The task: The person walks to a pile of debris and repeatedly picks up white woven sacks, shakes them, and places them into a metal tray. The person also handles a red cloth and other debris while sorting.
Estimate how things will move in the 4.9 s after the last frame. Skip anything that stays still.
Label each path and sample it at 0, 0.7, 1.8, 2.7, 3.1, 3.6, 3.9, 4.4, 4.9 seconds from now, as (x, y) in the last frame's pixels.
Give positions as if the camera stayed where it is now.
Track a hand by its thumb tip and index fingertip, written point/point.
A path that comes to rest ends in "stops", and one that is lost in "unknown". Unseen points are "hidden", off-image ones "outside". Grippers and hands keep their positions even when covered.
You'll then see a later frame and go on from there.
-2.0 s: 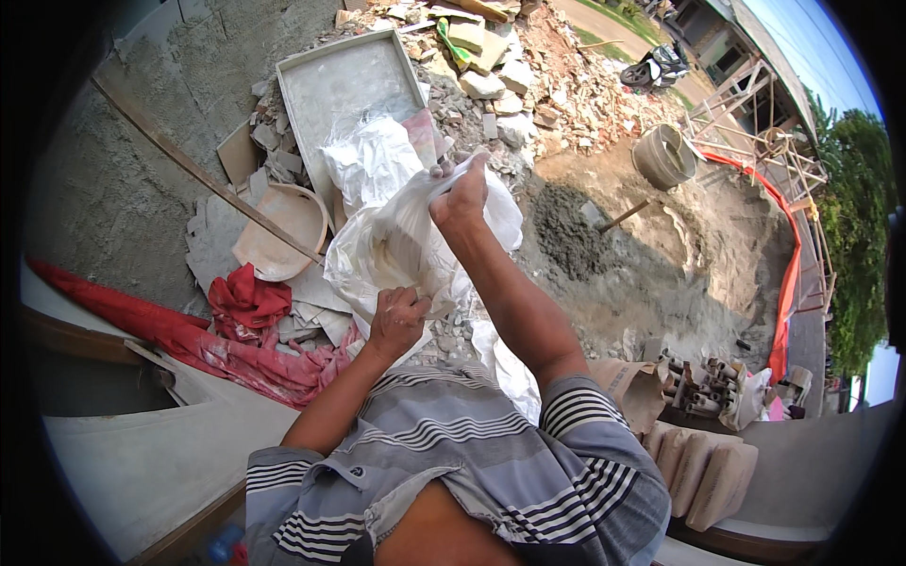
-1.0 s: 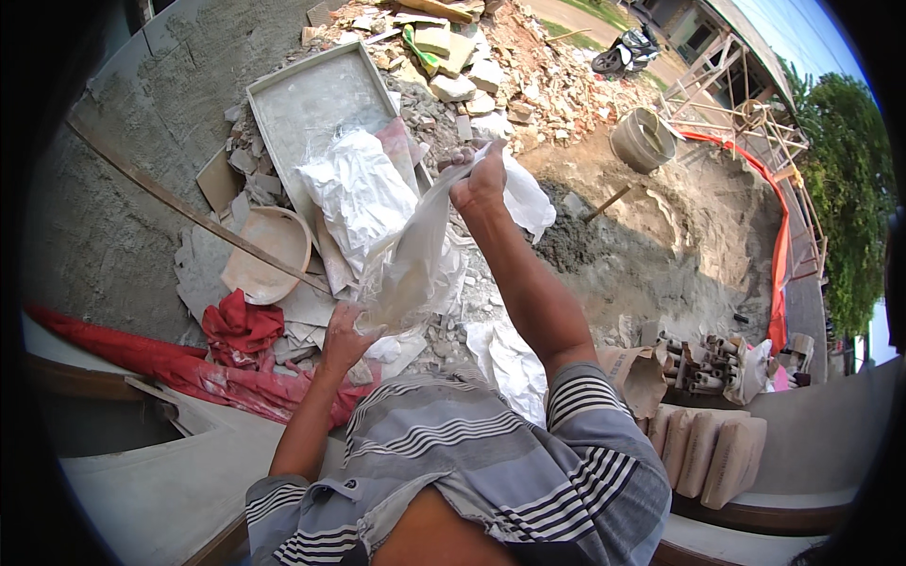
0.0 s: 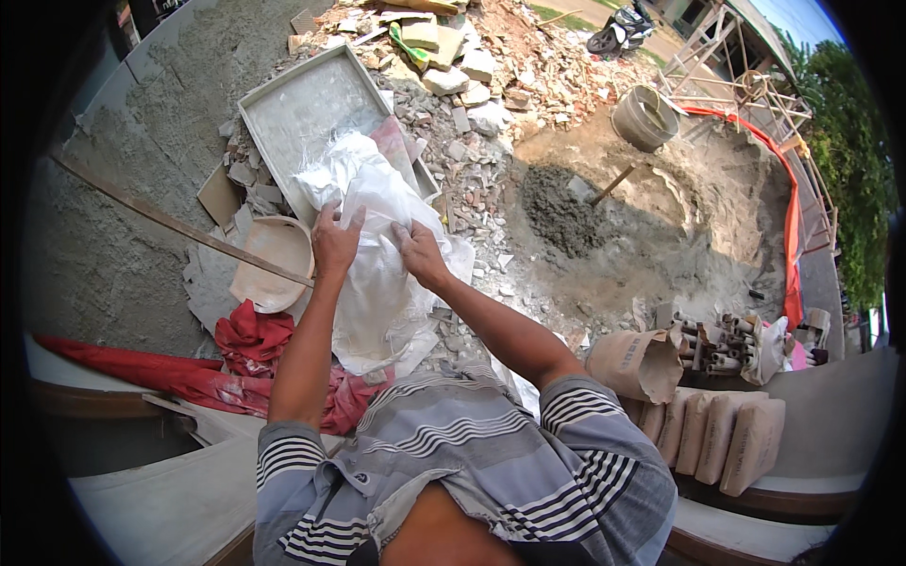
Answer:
white woven sack with red printed patch: (375, 276) (399, 296) (301, 294) (336, 333) (328, 345) (371, 356) (356, 342) (351, 346) (329, 345)
translucent plastic liner: hidden hidden (397, 313) (422, 322) (421, 331) (434, 322) (444, 315) (463, 302) (380, 241)
left hand: (367, 210)/(340, 204) (403, 320)/(390, 332) (249, 249)/(248, 247) (337, 294)/(325, 292) (335, 316)/(322, 309) (343, 363)/(327, 349) (351, 408)/(334, 393) (357, 430)/(332, 425) (287, 299)/(273, 317)
right hand: (393, 223)/(387, 229) (454, 191)/(445, 201) (376, 270)/(375, 260) (349, 295)/(351, 285) (350, 303)/(350, 298) (353, 353)/(361, 355) (381, 393)/(398, 389) (422, 408)/(417, 394) (382, 287)/(385, 262)

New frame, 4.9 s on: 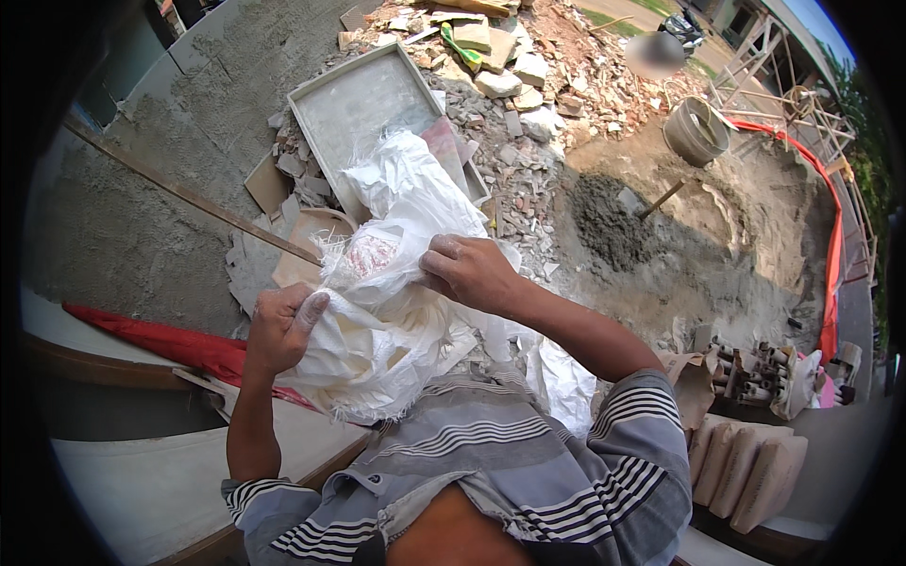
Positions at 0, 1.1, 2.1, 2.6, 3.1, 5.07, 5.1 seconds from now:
white woven sack with red printed patch: (365, 347) (342, 321) (346, 335) (339, 329) (342, 291) (266, 308) (264, 312)
translucent plastic liner: (425, 248) (447, 284) (467, 271) (440, 307) (448, 280) (411, 345) (411, 344)
left hand: (327, 299)/(312, 314) (282, 301)/(275, 316) (290, 313)/(285, 325) (300, 310)/(296, 310) (334, 314)/(332, 323) (209, 308)/(223, 324) (207, 309)/(221, 324)
right hand: (424, 293)/(429, 269) (475, 242)/(480, 239) (525, 233)/(528, 233) (395, 288)/(374, 265) (345, 336)/(344, 327) (422, 308)/(427, 309) (422, 304)/(427, 305)

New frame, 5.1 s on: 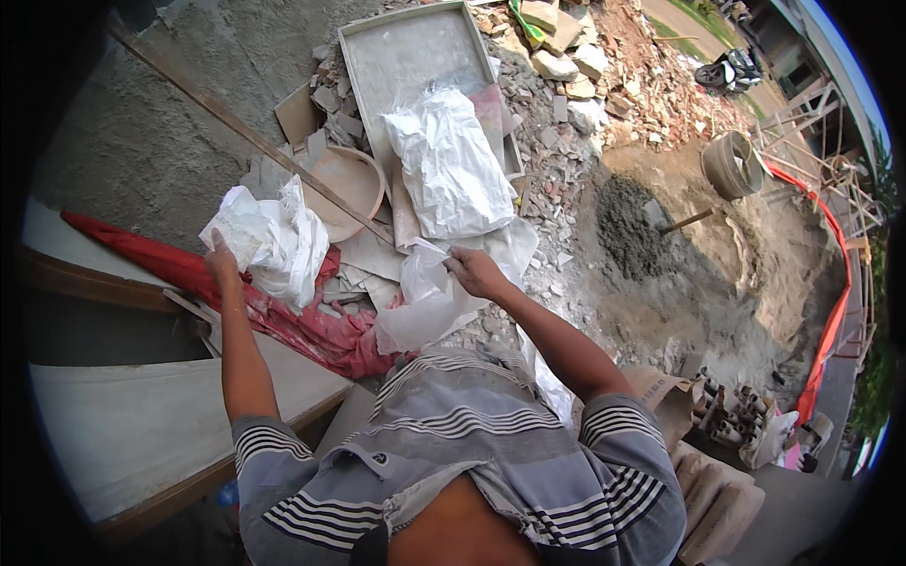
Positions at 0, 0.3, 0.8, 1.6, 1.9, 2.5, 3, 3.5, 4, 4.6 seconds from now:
white woven sack with red printed patch: (272, 241) (259, 268) (251, 293) (378, 251) (412, 252) (419, 257) (418, 249) (423, 233) (426, 259) (435, 255)
translucent plastic liner: (425, 301) (395, 280) (365, 285) (356, 341) (370, 344) (355, 319) (370, 354) (370, 355) (372, 355) (361, 316)
left hand: (213, 228)/(224, 247) (202, 240)/(212, 256) (193, 276)/(201, 288) (332, 252)/(312, 249) (366, 278)/(330, 275) (406, 283)/(401, 279) (339, 295)/(333, 291) (319, 308)/(308, 303) (347, 317)/(317, 300) (435, 273)/(415, 258)
right hand: (445, 263)/(448, 264) (355, 229)/(358, 236) (359, 231)/(360, 219) (389, 222)/(388, 217) (411, 206)/(417, 209) (447, 213)/(438, 213) (523, 187)/(509, 182) (562, 152)/(543, 142) (506, 184)/(499, 185) (424, 237)/(417, 245)

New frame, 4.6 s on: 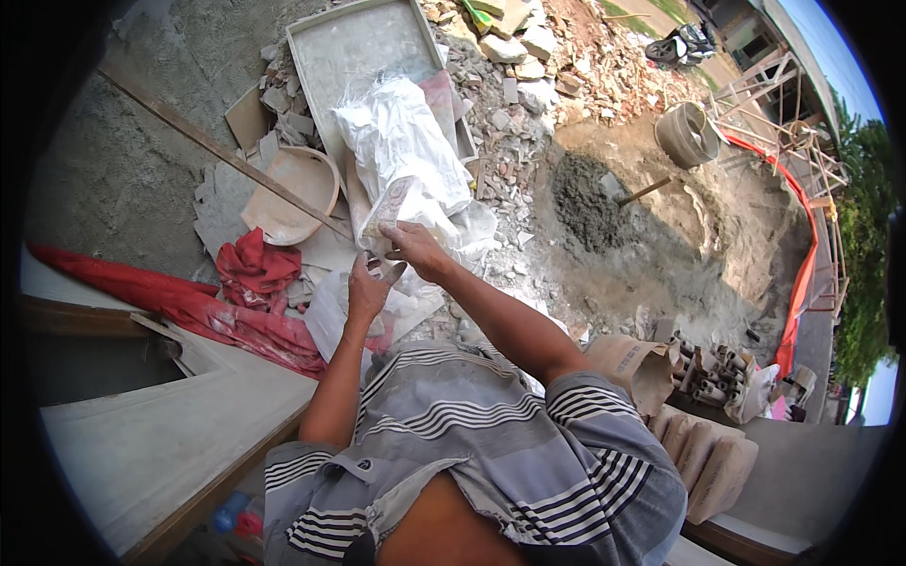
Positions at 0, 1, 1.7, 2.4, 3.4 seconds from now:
white woven sack with red printed patch: (396, 248) (386, 285) (385, 285) (379, 276) (394, 277)
translucent plastic liner: (328, 318) hidden (353, 367) (355, 356) (352, 348)
left hand: (398, 266)/(377, 253) (371, 237)/(368, 237) (374, 237)/(368, 239) (358, 228)/(352, 228) (361, 244)/(360, 236)
right hand: (384, 230)/(377, 239) (382, 219)/(388, 208) (386, 198)/(388, 192) (378, 206)/(382, 207) (369, 235)/(374, 242)

